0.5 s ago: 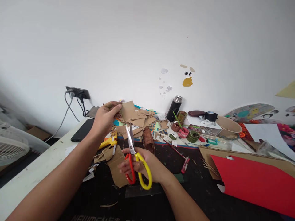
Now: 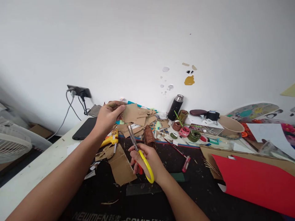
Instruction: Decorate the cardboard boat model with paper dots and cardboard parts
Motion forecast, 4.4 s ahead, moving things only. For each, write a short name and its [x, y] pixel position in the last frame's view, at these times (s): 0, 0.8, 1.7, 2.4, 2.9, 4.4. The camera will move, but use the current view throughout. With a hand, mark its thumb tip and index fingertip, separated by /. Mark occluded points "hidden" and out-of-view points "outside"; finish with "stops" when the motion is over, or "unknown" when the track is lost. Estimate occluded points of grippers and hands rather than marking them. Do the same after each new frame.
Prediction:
small brown cardboard piece: [130, 113] [139, 119] [140, 122] stops
left hand: [127, 106]/[126, 106] [137, 114]/[133, 117] [138, 116]/[133, 117] [137, 116]/[133, 117] [137, 116]/[133, 118] [139, 117]/[133, 120]
right hand: [126, 153]/[127, 153] [128, 150]/[129, 152] [128, 150]/[130, 152] [128, 151]/[131, 152] [127, 151]/[133, 152] [130, 151]/[135, 155]

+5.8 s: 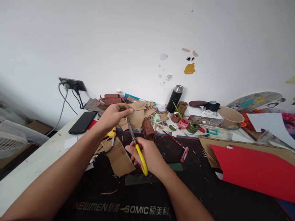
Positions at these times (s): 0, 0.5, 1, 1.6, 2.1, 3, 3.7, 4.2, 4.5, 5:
small brown cardboard piece: [136, 118] [136, 118] [136, 119] [136, 118] [136, 118] [135, 116] [133, 113] [132, 111] stops
red and yellow handled scissors: [137, 148] [136, 148] [137, 146] [138, 146] [139, 146] [137, 149] [135, 147] [137, 145] [137, 145] [132, 151]
left hand: [136, 110]/[130, 114] [134, 110]/[130, 114] [135, 110]/[130, 115] [134, 110]/[130, 114] [133, 110]/[131, 114] [132, 108]/[129, 112] [131, 105]/[127, 109] [129, 104]/[125, 109] [130, 104]/[127, 109] [129, 102]/[126, 105]
right hand: [123, 148]/[128, 149] [119, 157]/[126, 147] [123, 148]/[129, 146] [125, 144]/[130, 146] [126, 143]/[131, 145] [124, 146]/[129, 150] [122, 148]/[127, 148] [126, 143]/[129, 146] [126, 143]/[129, 145] [118, 151]/[123, 151]

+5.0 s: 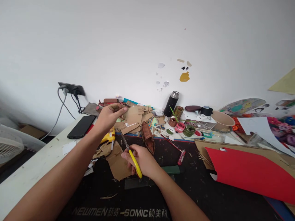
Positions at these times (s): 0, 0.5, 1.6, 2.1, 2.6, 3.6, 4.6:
small brown cardboard piece: [132, 115] [131, 115] [149, 134] [151, 134] [150, 136] stops
red and yellow handled scissors: [131, 155] [126, 157] [122, 166] stops
left hand: [129, 108]/[126, 111] [128, 108]/[125, 111] [147, 126]/[144, 124] [149, 136]/[147, 132] [148, 134]/[144, 134] [147, 138]/[145, 137] [147, 141]/[144, 134]
right hand: [118, 155]/[123, 155] [120, 155]/[127, 149] [154, 130]/[156, 133] [156, 132]/[156, 133] [155, 133]/[155, 134] [154, 135]/[155, 136] [152, 142]/[154, 143]

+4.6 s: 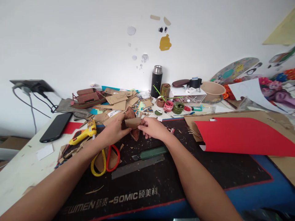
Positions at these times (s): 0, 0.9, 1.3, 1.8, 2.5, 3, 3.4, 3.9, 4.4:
left hand: [131, 127]/[129, 121] [130, 130]/[130, 123] [129, 130]/[129, 122] [128, 131]/[129, 122] [129, 130]/[128, 122] [128, 132]/[127, 123] [129, 133]/[128, 124] [129, 133]/[128, 123] [120, 112]/[121, 115]
right hand: [139, 127]/[140, 128] [139, 128]/[140, 129] [138, 128]/[139, 129] [138, 128]/[140, 129] [135, 124]/[135, 123] [137, 123]/[136, 123] [137, 124]/[137, 125] [135, 124]/[135, 124] [133, 119]/[136, 121]

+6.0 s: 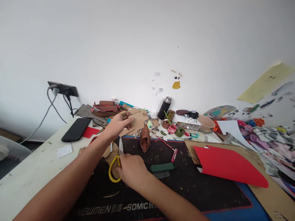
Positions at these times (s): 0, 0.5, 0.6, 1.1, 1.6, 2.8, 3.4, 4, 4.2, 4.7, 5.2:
small brown cardboard piece: [137, 121] [137, 120] [137, 120] [139, 124] [136, 127] [123, 107] [124, 108] [128, 112] [131, 115] [135, 119] [136, 119]
red and yellow handled scissors: [117, 163] [121, 162] [122, 162] [130, 161] [142, 147] [141, 143] [135, 151] [138, 150] stops
left hand: [137, 118]/[131, 117] [136, 117]/[129, 116] [136, 117]/[129, 116] [139, 121]/[132, 120] [137, 128]/[133, 125] [121, 106]/[116, 112] [122, 105]/[121, 106] [125, 108]/[124, 108] [128, 111]/[126, 113] [133, 115]/[129, 118] [133, 115]/[130, 118]
right hand: [115, 169]/[120, 160] [122, 168]/[123, 162] [123, 167]/[124, 162] [125, 156]/[130, 157] [143, 141]/[142, 142] [144, 133]/[130, 136] [133, 145]/[121, 147] [128, 147]/[124, 149] [127, 147]/[125, 149] stops

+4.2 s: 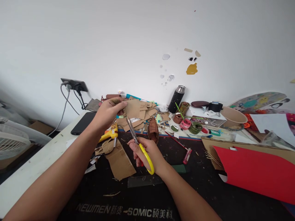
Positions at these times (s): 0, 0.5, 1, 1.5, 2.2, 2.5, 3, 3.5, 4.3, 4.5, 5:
small brown cardboard piece: [133, 109] [137, 113] [137, 113] [138, 113] [138, 114] [138, 114] [138, 114] [138, 114] [137, 115] stops
left hand: [129, 103]/[127, 105] [134, 108]/[130, 111] [134, 108]/[131, 111] [134, 108]/[131, 112] [135, 110]/[132, 113] [135, 109]/[131, 113] [136, 110]/[132, 113] stops
right hand: [127, 145]/[126, 147] [128, 144]/[129, 147] [128, 143]/[129, 146] [128, 144]/[129, 146] [128, 144]/[130, 146] [127, 144]/[129, 146] [127, 143]/[129, 146] [128, 143]/[130, 145] [128, 143]/[133, 146] [128, 144]/[134, 147] [130, 143]/[135, 148]

